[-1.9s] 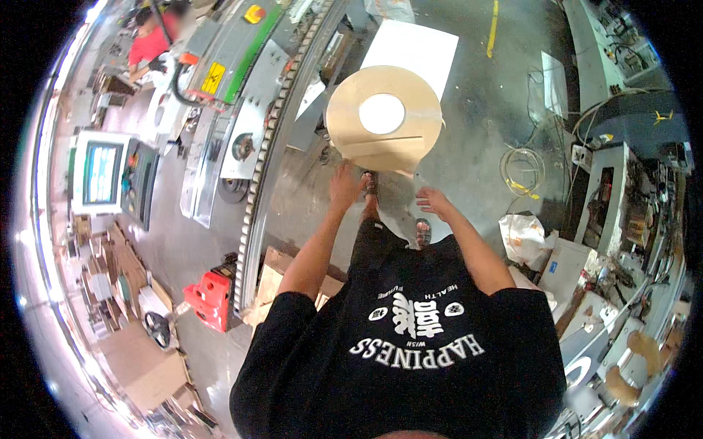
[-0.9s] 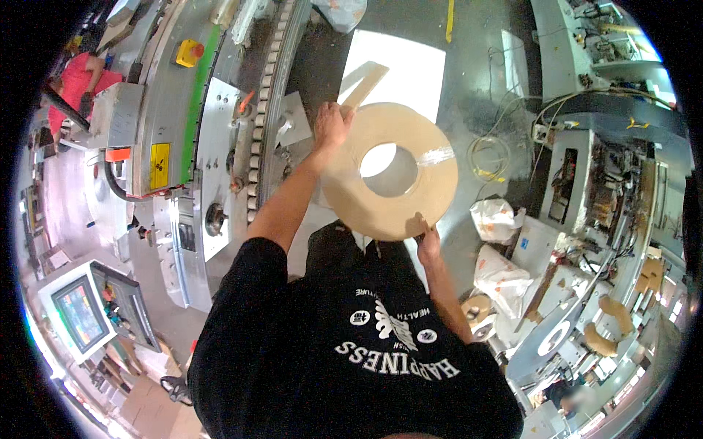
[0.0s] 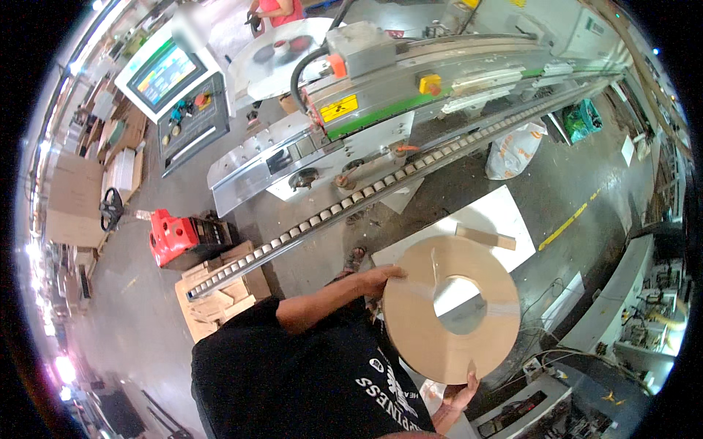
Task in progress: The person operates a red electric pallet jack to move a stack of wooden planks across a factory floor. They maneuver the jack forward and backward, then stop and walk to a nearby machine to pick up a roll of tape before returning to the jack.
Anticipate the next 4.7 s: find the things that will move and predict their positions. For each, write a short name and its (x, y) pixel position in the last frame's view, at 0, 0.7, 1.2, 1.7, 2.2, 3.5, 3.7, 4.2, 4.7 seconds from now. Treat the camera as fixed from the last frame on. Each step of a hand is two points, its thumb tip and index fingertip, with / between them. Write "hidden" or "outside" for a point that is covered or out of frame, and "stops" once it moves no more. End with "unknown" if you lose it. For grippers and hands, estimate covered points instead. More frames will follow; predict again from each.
tan edge banding roll: (453, 308) (306, 6) (283, 0) (281, 47) (283, 50) hidden hidden hidden hidden
left hand: (406, 273)/(413, 281) (279, 78)/(295, 68) (288, 1)/(289, 1) (278, 56)/(280, 58) (277, 55)/(282, 65) (505, 168)/(508, 165) (514, 233)/(516, 229) (518, 249)/(519, 246) (542, 270)/(542, 269)
right hand: (475, 372)/(477, 358) (510, 172)/(508, 135) (512, 329)/(508, 328) (454, 337)/(451, 338) (460, 369)/(458, 368) (427, 369)/(427, 365) (413, 369)/(410, 365) (408, 361)/(408, 357) (447, 367)/(443, 365)

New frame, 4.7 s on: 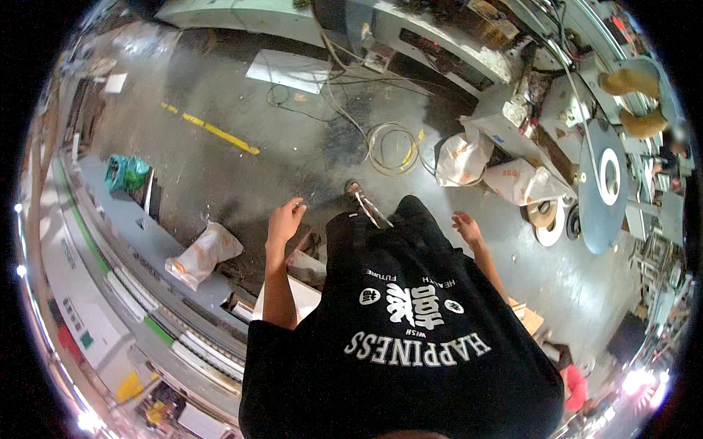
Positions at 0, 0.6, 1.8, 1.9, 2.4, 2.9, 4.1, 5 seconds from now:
left hand: (304, 206)/(301, 199) (324, 173)/(321, 166) (320, 122)/(318, 124) (324, 119)/(322, 122) (392, 105)/(388, 108) (469, 150)/(466, 146) (541, 199)/(535, 193) (550, 228)/(544, 225)
right hand: (454, 215)/(453, 213) (435, 230)/(434, 231) (422, 234)/(420, 235) (423, 236)/(421, 237) (403, 252)/(401, 250) (435, 265)/(434, 262) (476, 294)/(470, 289) (526, 318)/(522, 315)

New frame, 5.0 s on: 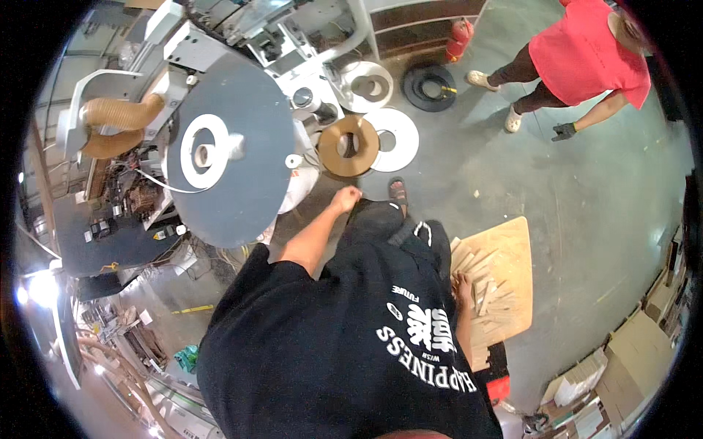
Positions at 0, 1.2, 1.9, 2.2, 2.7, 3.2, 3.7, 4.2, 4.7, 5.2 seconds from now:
air blow gun with beige hose: hidden hidden (347, 39) (363, 56) (391, 48) (397, 86) (382, 131) (363, 167) (387, 198) (431, 144)
left hand: (361, 190)/(359, 192) (388, 135)/(383, 139) (390, 115)/(392, 117) (361, 67)/(360, 71) (378, 92)/(379, 95) (383, 146)/(386, 160) (379, 224)/(359, 226) (310, 390)/(330, 396) (287, 287)/(281, 297) (376, 122)/(381, 135)
right hand: (459, 271)/(455, 269) (477, 135)/(473, 137) (419, 113)/(414, 115) (422, 121)/(422, 124) (421, 113)/(420, 118) (416, 114)/(409, 129) (364, 119)/(348, 143) (387, 124)/(379, 132) (390, 113)/(389, 113) (386, 144)/(371, 161)

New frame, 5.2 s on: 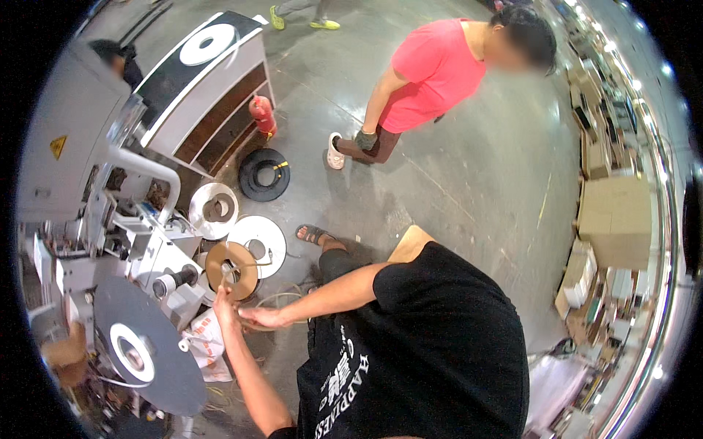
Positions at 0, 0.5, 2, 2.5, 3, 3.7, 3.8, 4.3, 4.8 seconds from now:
air blow gun with beige hose: (258, 302) (254, 344) outside outside outside outside outside outside outside
left hand: (222, 286)/(235, 289) (284, 391)/(288, 396) outside outside outside outside outside outside (240, 438)/(235, 429)
right hand: (238, 305)/(240, 319) (244, 290)/(249, 295) outside/(272, 437) outside outside outside outside outside outside

